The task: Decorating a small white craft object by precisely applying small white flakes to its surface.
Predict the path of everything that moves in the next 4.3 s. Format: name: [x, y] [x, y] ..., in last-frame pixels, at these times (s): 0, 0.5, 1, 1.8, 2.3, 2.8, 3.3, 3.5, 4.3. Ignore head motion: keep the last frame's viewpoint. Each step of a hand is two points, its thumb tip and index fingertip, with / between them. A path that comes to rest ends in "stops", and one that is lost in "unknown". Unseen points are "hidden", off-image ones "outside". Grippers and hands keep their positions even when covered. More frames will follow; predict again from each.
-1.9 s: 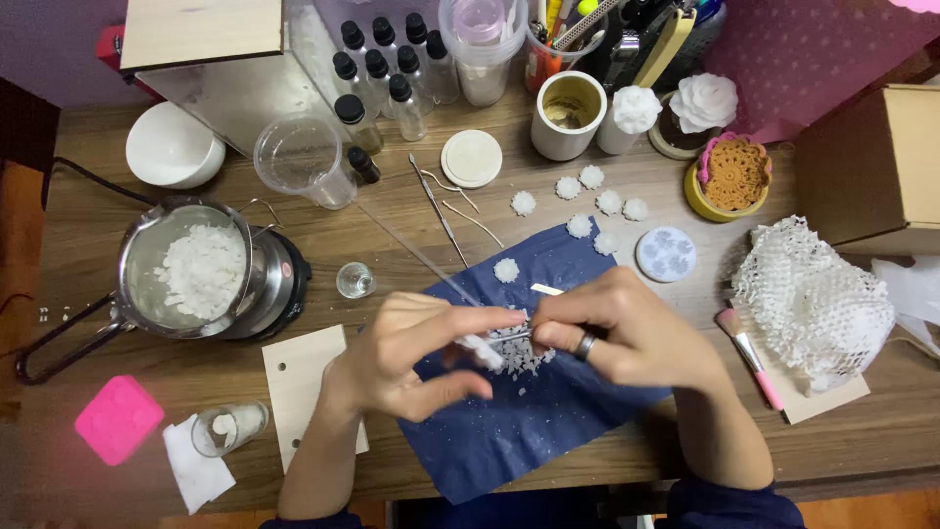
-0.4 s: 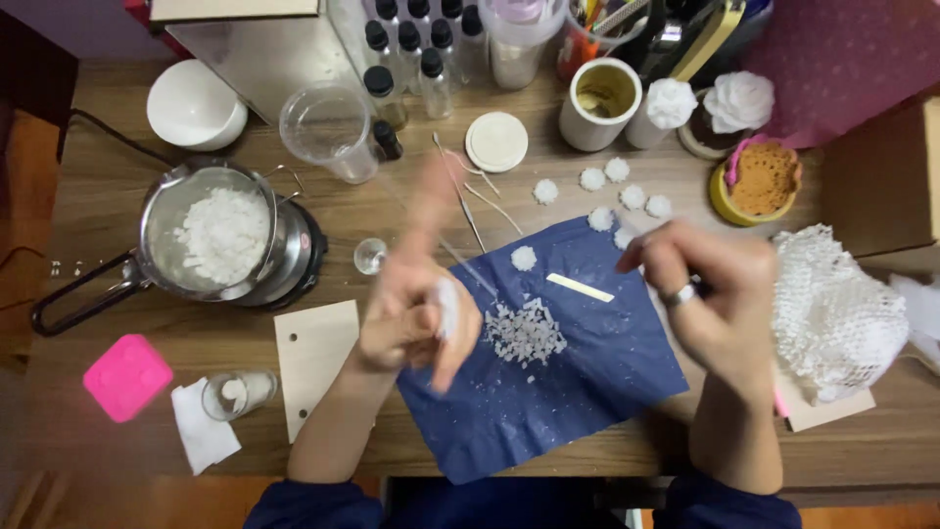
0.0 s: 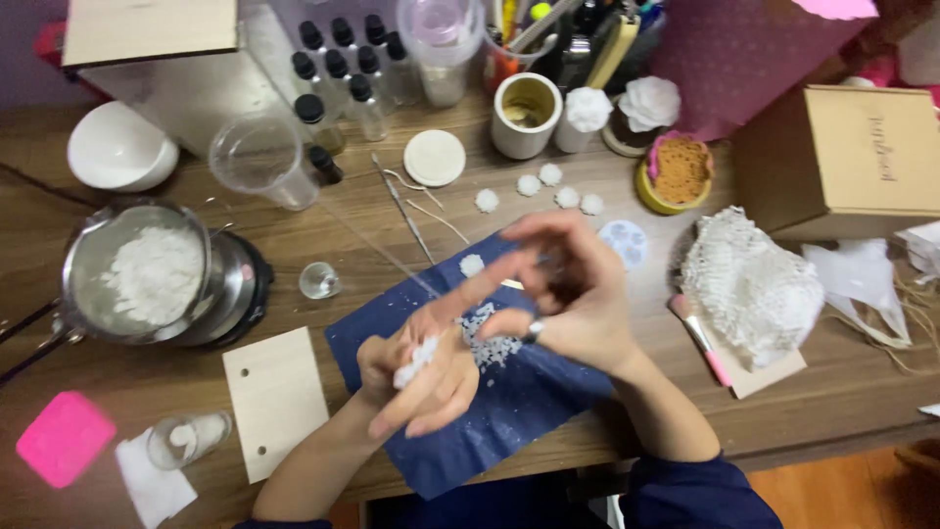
white wax flower piece: [417, 361] [429, 398] [460, 329] [457, 310] [461, 305] [491, 320] [485, 339] [486, 340] [499, 339]
double-ended metal carving tool: [549, 264] [610, 284] [571, 312] [521, 332] [521, 326] [511, 334] [513, 341] [516, 343] [541, 338]
left hand: [412, 360]/[519, 266] [430, 396]/[539, 301] [475, 367]/[481, 294] [457, 317]/[421, 275] [473, 316]/[464, 285] [484, 340]/[485, 304] [471, 352]/[485, 325] [466, 353]/[489, 321] [474, 349]/[473, 355]
right hand: [483, 329]/[511, 240] [558, 265]/[523, 283] [566, 322]/[565, 320] [525, 337]/[523, 308] [523, 333]/[526, 305] [522, 350]/[509, 310] [510, 342]/[512, 339] [509, 345]/[521, 344] [523, 338]/[522, 331]

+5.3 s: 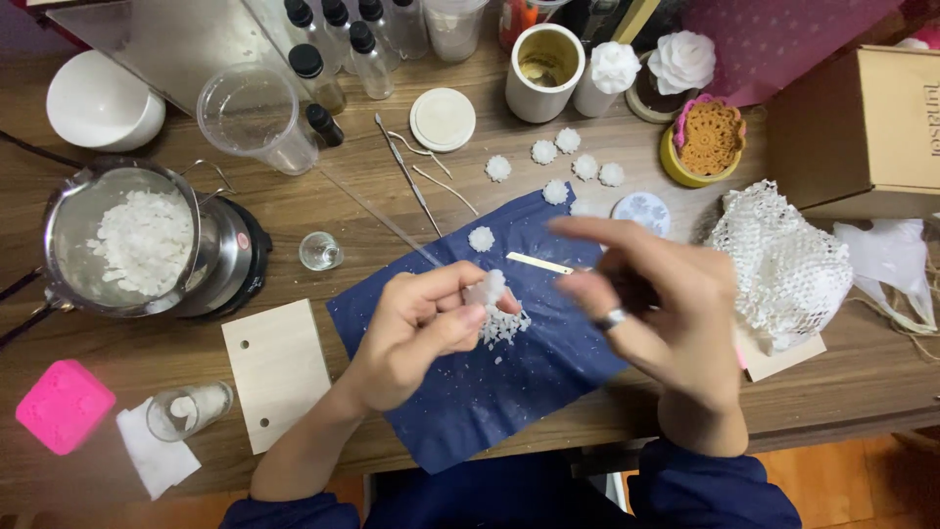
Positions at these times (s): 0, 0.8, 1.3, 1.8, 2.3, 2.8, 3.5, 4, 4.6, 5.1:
white wax flower piece: [486, 289] [483, 290] [471, 295] [490, 359] [499, 378] [485, 341] [460, 322] [487, 329] [522, 338] [503, 318]
double-ended metal carving tool: [590, 272] [581, 278] [556, 322] [551, 346] [563, 350] [524, 333] [541, 343] [529, 349] [571, 344] [571, 334]
left hand: [481, 309]/[514, 313] [471, 291]/[504, 332] [466, 311]/[488, 317] [481, 373]/[479, 386] [490, 392]/[454, 382] [475, 351]/[489, 339] [454, 322]/[481, 318] [467, 344]/[496, 320] [481, 328]/[498, 333] [496, 328]/[490, 324]
right hand: [557, 275]/[552, 230] [539, 275]/[506, 275] [523, 332]/[499, 280] [515, 372]/[468, 348] [520, 383]/[483, 362] [503, 340]/[470, 327] [508, 350]/[466, 294] [527, 354]/[487, 286] [528, 338]/[507, 309] [539, 325]/[498, 278]

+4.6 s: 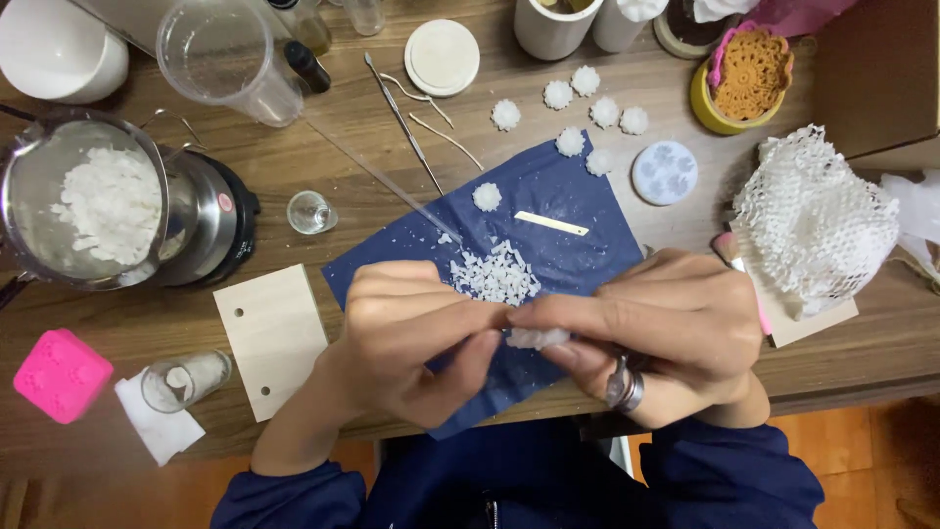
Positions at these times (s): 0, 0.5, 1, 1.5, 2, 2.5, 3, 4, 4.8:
white wax flower piece: [536, 338] [513, 310] [485, 321] [506, 340] [505, 337] [498, 306] [484, 313] [462, 351] [495, 329]
double-ended metal carving tool: [595, 350] [595, 335] [595, 354] [567, 340] [572, 324] [578, 309] [564, 305] [596, 369] [584, 326]
left hand: [488, 325]/[508, 327] [506, 322]/[498, 316] [479, 334]/[480, 322] [490, 349]/[474, 338] [496, 344]/[475, 333] [490, 305]/[479, 317] [513, 387]/[492, 331] [449, 366]/[485, 357] [486, 342]/[475, 350]
right hand: [544, 342]/[518, 305] [556, 326]/[508, 268] [569, 364]/[511, 262] [535, 357]/[499, 328] [530, 338]/[494, 318] [536, 304]/[495, 292] [489, 311]/[522, 305] [574, 415]/[496, 350] [591, 351]/[503, 308]

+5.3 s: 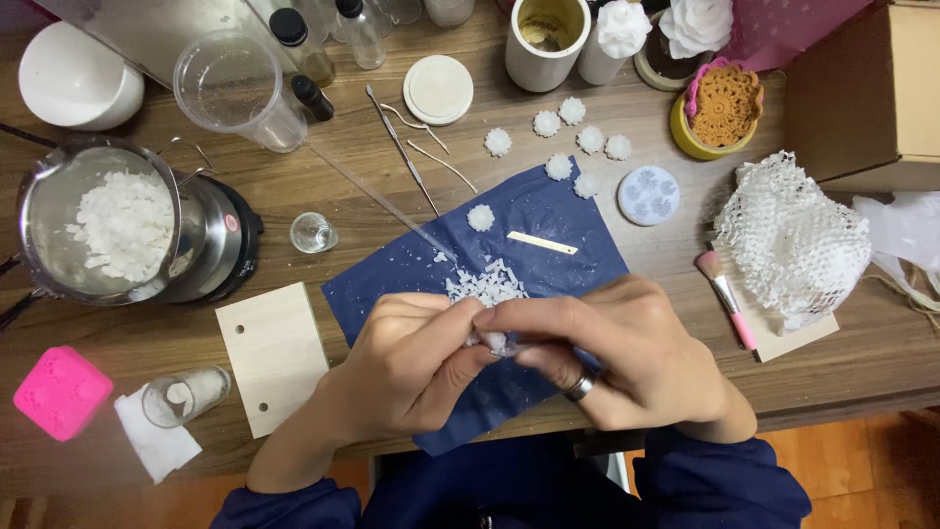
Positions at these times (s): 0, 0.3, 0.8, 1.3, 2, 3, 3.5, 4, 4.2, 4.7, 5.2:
white wax flower piece: [493, 341] [500, 371] [501, 366] [493, 345] [484, 308] [494, 278] [500, 300] [496, 303] [494, 304] [486, 297] [480, 293]
double-ended metal carving tool: [551, 344] [557, 354] [569, 343] [563, 326] [552, 308] [619, 292] [566, 317] [593, 307] [593, 308] [530, 326] [530, 313]
left hand: [488, 352]/[477, 334] [483, 381]/[481, 393] [489, 370]/[479, 376] [486, 343]/[467, 357] [477, 304]/[468, 309] [485, 290]/[469, 308] [485, 308]/[464, 316] [485, 303]/[462, 318] [496, 309]/[463, 321] [480, 288]/[488, 322] [477, 275]/[479, 308]
right hand: [522, 357]/[490, 320] [534, 371]/[484, 349] [527, 358]/[485, 351] [514, 343]/[497, 339] [484, 305]/[474, 301] [588, 305]/[498, 264] [511, 312]/[513, 297] [508, 310]/[535, 314] [510, 312]/[536, 308] [481, 316]/[487, 323] [518, 298]/[487, 295]

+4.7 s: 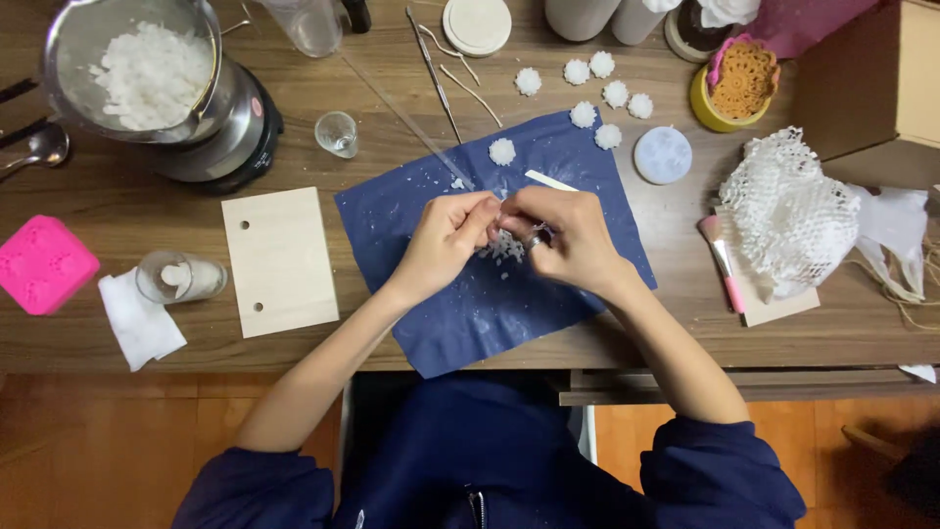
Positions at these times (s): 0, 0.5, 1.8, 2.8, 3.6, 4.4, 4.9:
white wax flower piece: [506, 196] [494, 207] [476, 200] [480, 192] [490, 199] [494, 204] [490, 209]
double-ended metal carving tool: [543, 235] [542, 228] [560, 199] [565, 197] [567, 203] [580, 206] [580, 226]
left hand: [496, 200]/[498, 237] [495, 188]/[491, 223] [474, 205]/[486, 198] [481, 196]/[493, 178] [485, 195]/[495, 196] [491, 198]/[489, 206] [490, 201]/[489, 205]
right hand: [496, 220]/[501, 229] [532, 215]/[503, 205] [514, 201]/[512, 198] [522, 194]/[508, 193] [525, 201]/[511, 199] [523, 201]/[507, 202] [511, 210]/[504, 207]

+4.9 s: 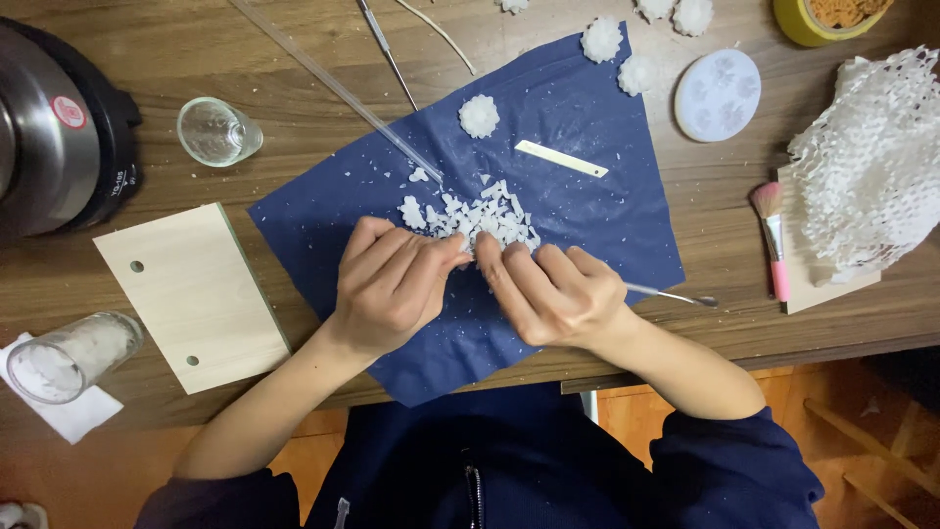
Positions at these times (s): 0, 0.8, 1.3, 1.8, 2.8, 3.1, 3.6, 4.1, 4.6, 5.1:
white wax flower piece: [466, 251] [469, 230] [462, 266] [463, 273] [464, 242] [466, 248] [468, 253] [457, 258] hidden hidden
double-ended metal carving tool: [595, 281] [593, 247] [556, 267] [573, 254] [583, 263] [581, 268] [570, 265] [584, 232] [595, 223] [584, 216]
left hand: [463, 242]/[464, 241] [427, 226]/[464, 221] [472, 267]/[479, 241] [474, 267]/[477, 254] [469, 252]/[461, 229] [463, 245]/[475, 234] [462, 251]/[473, 244] [462, 254]/[461, 250] [406, 222]/[387, 241] [357, 175]/[342, 148]
right hand: [495, 261]/[485, 240] [515, 251]/[489, 219] [489, 266]/[476, 268] [515, 272]/[483, 261] [523, 264]/[483, 232] [518, 275]/[481, 240] [516, 278]/[483, 250] [495, 242]/[502, 233] [499, 217]/[508, 216] [513, 224]/[510, 215]

